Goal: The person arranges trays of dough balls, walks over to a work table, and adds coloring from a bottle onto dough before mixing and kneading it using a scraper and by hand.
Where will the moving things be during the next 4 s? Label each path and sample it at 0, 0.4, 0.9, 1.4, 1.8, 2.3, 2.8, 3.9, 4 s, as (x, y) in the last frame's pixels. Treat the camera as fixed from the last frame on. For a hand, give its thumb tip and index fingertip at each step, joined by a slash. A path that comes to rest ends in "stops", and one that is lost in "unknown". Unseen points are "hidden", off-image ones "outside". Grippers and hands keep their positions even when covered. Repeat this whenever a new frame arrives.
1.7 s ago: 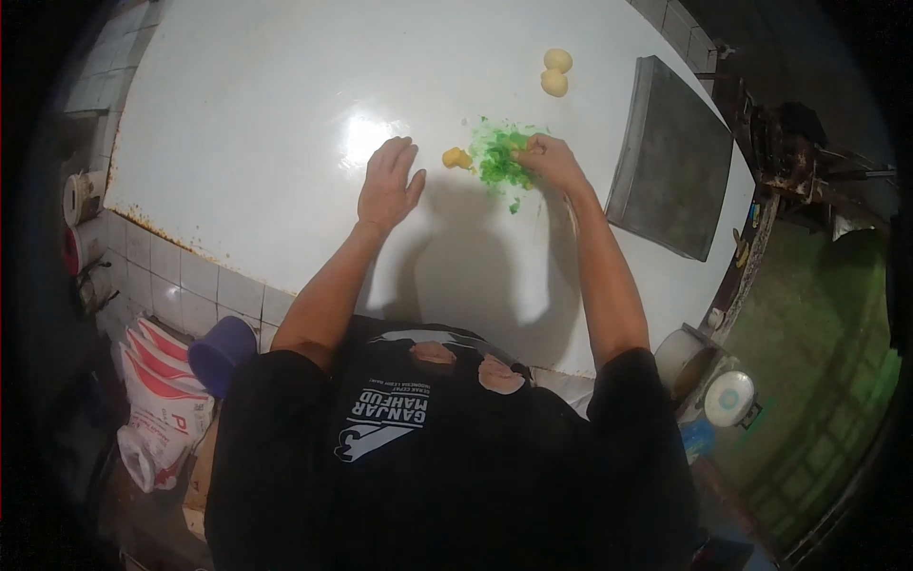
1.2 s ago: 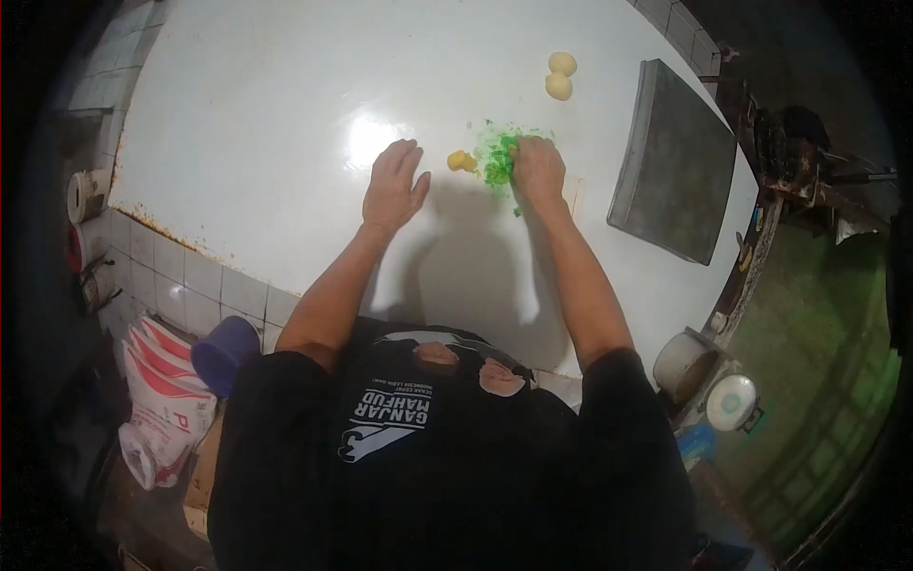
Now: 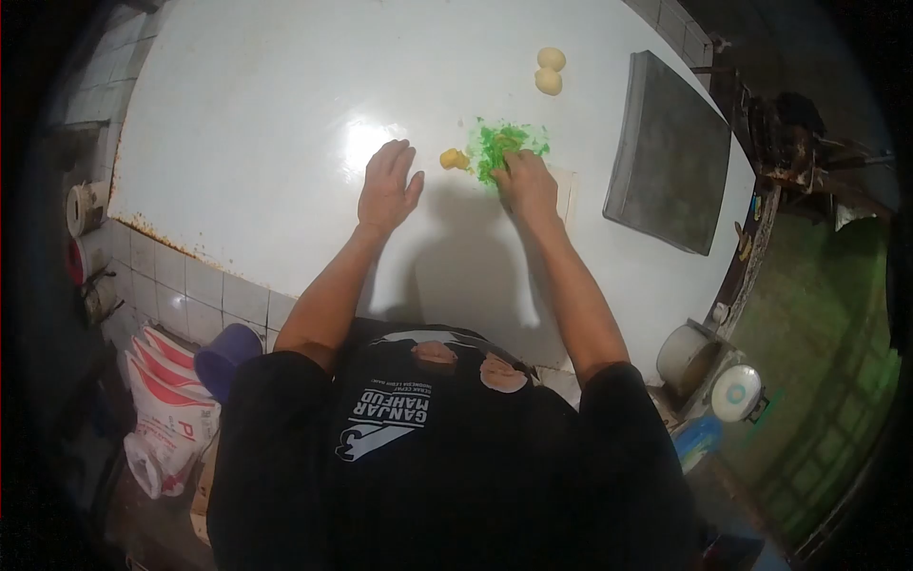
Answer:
yellow dough lump: (454, 158) (454, 158) (454, 158) (454, 161) (462, 173) (464, 197) (421, 150) stops
small yellow dough piece: hidden hidden hidden hidden hidden (502, 199) (517, 166) (526, 179) (531, 190)
left hand: (418, 174)/(413, 148) (418, 174)/(411, 148) (421, 174)/(414, 147) (446, 168)/(451, 149) (456, 177)/(460, 164) (468, 196)/(476, 198) (422, 173)/(409, 139) stops
right hand: (504, 164)/(509, 159) (521, 160)/(522, 159) (517, 155)/(515, 145) (510, 185)/(512, 166) (488, 186)/(495, 171) (492, 203)/(497, 194) (520, 171)/(520, 170) (527, 188)/(525, 178) (530, 203)/(530, 192)

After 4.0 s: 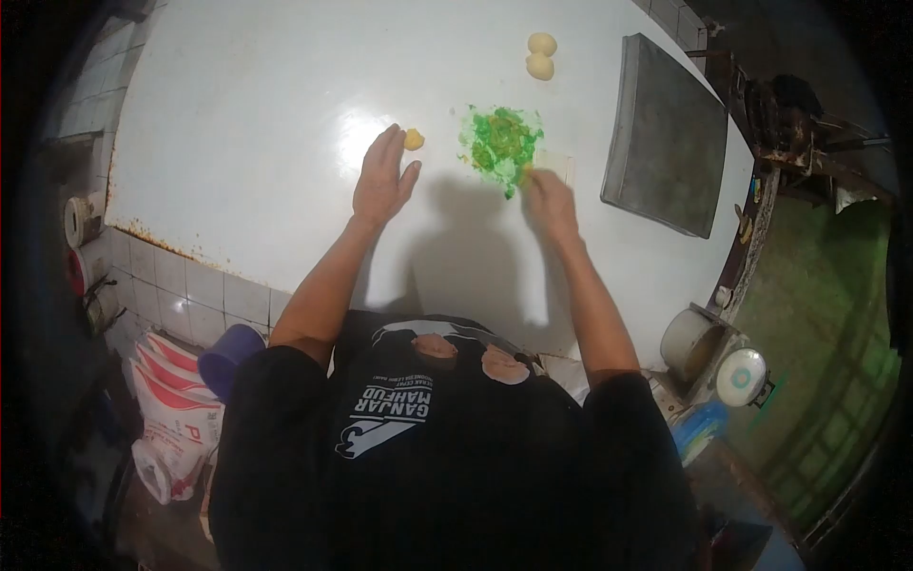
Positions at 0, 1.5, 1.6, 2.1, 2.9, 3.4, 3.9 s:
white plastic dough scraper: (559, 171) hidden hidden (562, 173) (577, 236) (523, 99) (530, 116)
left hand: (416, 164)/(401, 132) (411, 143)/(408, 128) (411, 146)/(410, 130) (420, 145)/(417, 129) stops
right hand: (526, 189)/(526, 177) (525, 138)/(522, 128) (527, 137)/(525, 126) (526, 187)/(558, 173) (579, 230)/(583, 227) (533, 116)/(532, 114) (547, 132)/(548, 117)

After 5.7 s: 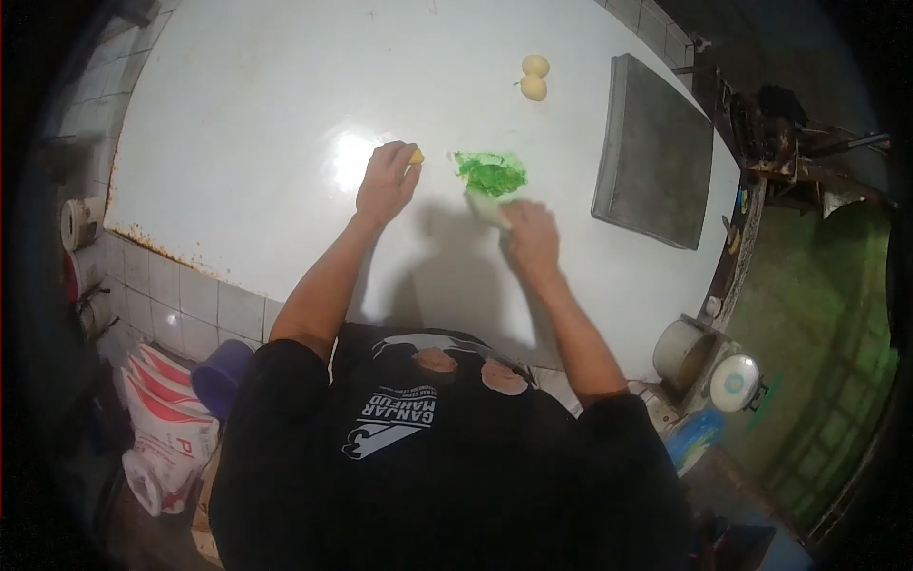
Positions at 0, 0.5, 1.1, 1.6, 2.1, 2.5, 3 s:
white plastic dough scraper: (489, 210) (496, 174) (494, 171) (490, 158) (487, 171) (456, 170) (550, 206)
right hand: (515, 224)/(504, 207) (517, 185)/(508, 175) (512, 179)/(510, 179) (510, 164)/(509, 165) (504, 179)/(503, 178) (456, 184)/(461, 191) (554, 199)/(556, 201)

